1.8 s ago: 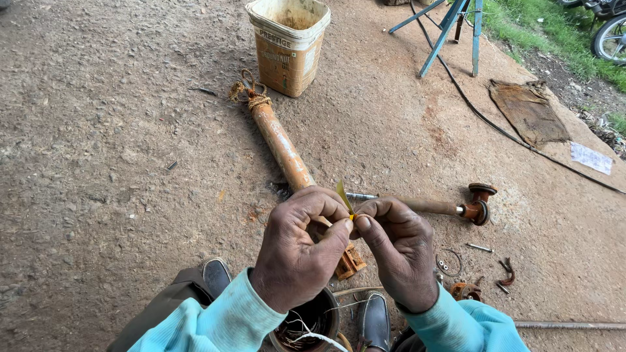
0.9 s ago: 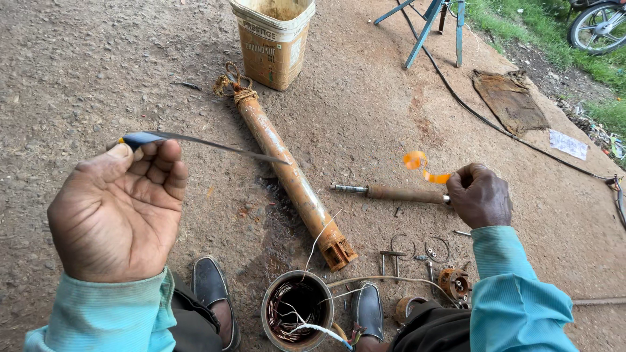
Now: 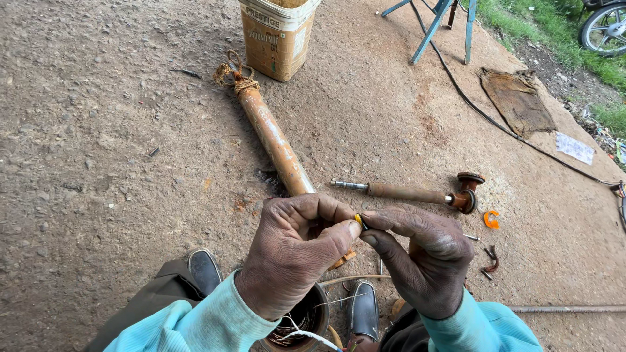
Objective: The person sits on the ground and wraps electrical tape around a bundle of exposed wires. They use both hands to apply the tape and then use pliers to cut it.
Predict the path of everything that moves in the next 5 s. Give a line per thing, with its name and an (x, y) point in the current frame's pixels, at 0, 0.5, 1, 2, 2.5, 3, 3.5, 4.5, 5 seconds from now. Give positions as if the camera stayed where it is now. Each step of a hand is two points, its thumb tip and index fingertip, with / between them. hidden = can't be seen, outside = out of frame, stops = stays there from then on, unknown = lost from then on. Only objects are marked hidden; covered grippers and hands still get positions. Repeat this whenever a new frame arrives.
black tape strip with yellow backing: (360, 222) (357, 221) (356, 221) (354, 219) (350, 212) (348, 205) (360, 222) hidden hidden
bundle of white and colored wires: (321, 339) (321, 339) (321, 339) (321, 339) (321, 339) (321, 339) (321, 339) (328, 281) (336, 267)
left hand: (354, 228)/(358, 228) (355, 230)/(352, 234) (353, 231)/(351, 231) (350, 226)/(341, 227) (338, 223)/(339, 229) (358, 218)/(365, 202) (357, 232)/(370, 215) (291, 286)/(291, 284) (290, 290)/(297, 278)
right hand: (368, 237)/(376, 219) (362, 236)/(371, 216) (365, 227)/(370, 215) (374, 215)/(365, 210) (383, 200)/(371, 195) (373, 203)/(368, 195) (394, 221)/(387, 210) (355, 291)/(349, 268) (364, 287)/(372, 280)

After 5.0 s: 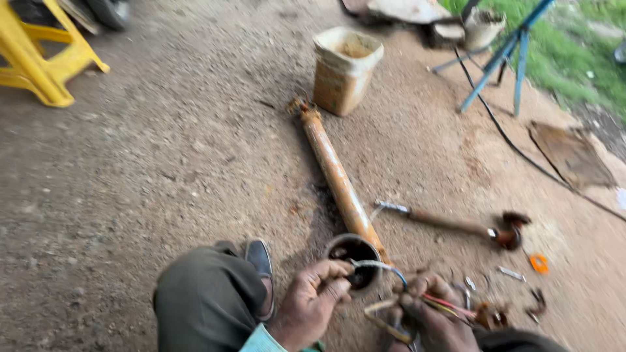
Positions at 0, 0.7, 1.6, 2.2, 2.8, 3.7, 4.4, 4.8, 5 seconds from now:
black tape strip with yellow backing: hidden (384, 306) (383, 313) (385, 311) (386, 299) (388, 251) (357, 276) (361, 238) (359, 255)
bundle of white and colored wires: (389, 269) (397, 283) (395, 282) (394, 280) (398, 280) (393, 282) (376, 277) (369, 283) (374, 279)
left hand: (346, 283)/(352, 275) (383, 293)/(393, 290) (384, 295)/(396, 294) (389, 299)/(397, 292) (387, 309)/(394, 299) (386, 259)/(386, 259) (387, 274)/(382, 281) (350, 202)/(358, 193) (355, 264)/(340, 263)
right hand: (410, 301)/(418, 296) (404, 300)/(401, 275) (402, 294)/(398, 286) (402, 291)/(397, 284) (402, 289)/(398, 283) (390, 291)/(391, 281) (382, 285)/(385, 279) (378, 294)/(377, 284) (380, 288)/(377, 283)

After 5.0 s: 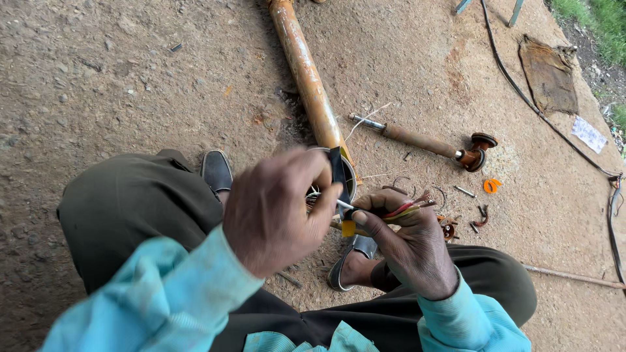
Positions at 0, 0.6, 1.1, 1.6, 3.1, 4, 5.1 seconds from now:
black tape strip with yellow backing: (338, 181) (341, 207) (362, 172) (315, 181) (314, 169) (330, 164) (337, 168)
left hand: (332, 191)/(315, 189) (336, 229)/(344, 239) (360, 187)/(346, 197) (333, 171)/(319, 166) (322, 203)/(313, 200) (351, 233)/(344, 182) (357, 229)/(357, 221)
right hand: (358, 216)/(355, 211) (372, 217)/(366, 207) (355, 216)/(360, 202) (356, 219)/(353, 213) (358, 218)/(352, 209) (357, 216)/(349, 208) (365, 213)/(356, 205)

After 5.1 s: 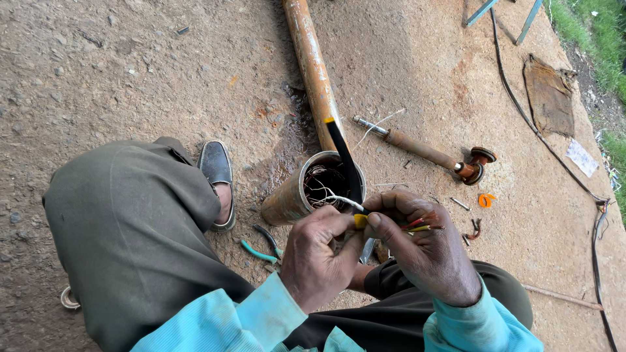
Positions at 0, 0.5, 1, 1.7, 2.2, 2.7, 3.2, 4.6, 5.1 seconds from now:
black tape strip with yellow backing: (348, 171) (347, 214) (363, 193) (345, 186) (352, 218) (354, 199) (355, 187) (344, 197) (343, 173)
bundle of white and colored wires: (364, 209) (368, 208) (375, 216) (358, 214) (365, 206) (371, 213) (361, 207) (361, 203) (353, 209)
left hand: (365, 235)/(364, 226) (335, 229)/(344, 245) (370, 180)/(347, 192) (359, 121)/(340, 128) (350, 240)/(354, 237) (367, 187)/(363, 204) (361, 140)/(350, 124) (371, 183)/(363, 199) (345, 104)/(343, 94)
right hand: (373, 219)/(363, 210) (377, 216)/(370, 206) (363, 222)/(375, 194) (361, 222)/(355, 205) (375, 215)/(366, 203) (365, 217)/(374, 191) (362, 215)/(362, 205) (362, 214)/(361, 198) (358, 218)/(357, 207)

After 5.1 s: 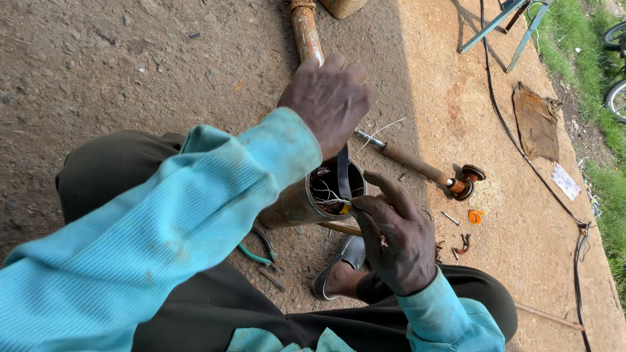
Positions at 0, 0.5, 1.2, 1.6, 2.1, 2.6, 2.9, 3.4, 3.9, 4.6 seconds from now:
black tape strip with yellow backing: (343, 171) (338, 180) (305, 214) (308, 191) (342, 204) (341, 197) (342, 215) (318, 208) (346, 169) (351, 215)
left hand: (348, 105)/(347, 96) (345, 230)/(339, 204) (356, 179)/(341, 196) (346, 179)/(334, 173) (331, 226)/(326, 207) (340, 231)/(336, 226) (333, 230)/(345, 240) (351, 192)/(348, 201) (334, 158)/(332, 151) (344, 242)/(351, 236)
right hand: (357, 214)/(356, 202) (359, 211)/(349, 204) (352, 218)/(357, 202) (350, 208)/(349, 197) (356, 213)/(353, 205) (362, 214)/(355, 206) (366, 214)/(359, 202) (353, 219)/(357, 200) (357, 217)/(357, 206) (367, 221)/(358, 213)

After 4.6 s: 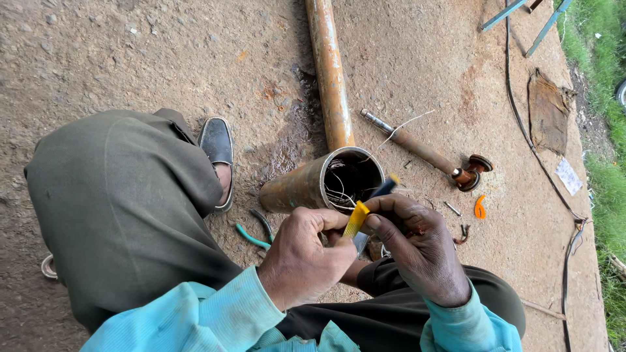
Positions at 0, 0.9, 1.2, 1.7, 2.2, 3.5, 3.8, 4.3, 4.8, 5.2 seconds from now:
black tape strip with yellow backing: (358, 215) (369, 184) (317, 211) (358, 172) (355, 186) (345, 207) (332, 188) (331, 195) (339, 195) (317, 207)
bundle of white and colored wires: (364, 210) (369, 211) (367, 212) (362, 211) (359, 209) (358, 216) (355, 211) (354, 211) (355, 208) (351, 196)
left hand: (349, 243)/(356, 236) (362, 191)/(360, 213) (357, 196)/(350, 208) (352, 150)/(361, 142) (327, 212)/(326, 211) (329, 221)/(347, 232) (330, 187)/(352, 192) (332, 192)/(346, 197) (342, 194)/(337, 219) (337, 190)/(334, 207)
right hand: (374, 221)/(365, 212) (370, 220)/(372, 212) (363, 226)/(371, 204) (363, 215)/(362, 212) (359, 216)/(359, 210) (369, 218)/(358, 205) (365, 218)/(351, 205) (362, 219)/(354, 192) (356, 215)/(355, 189) (356, 202)/(353, 191)

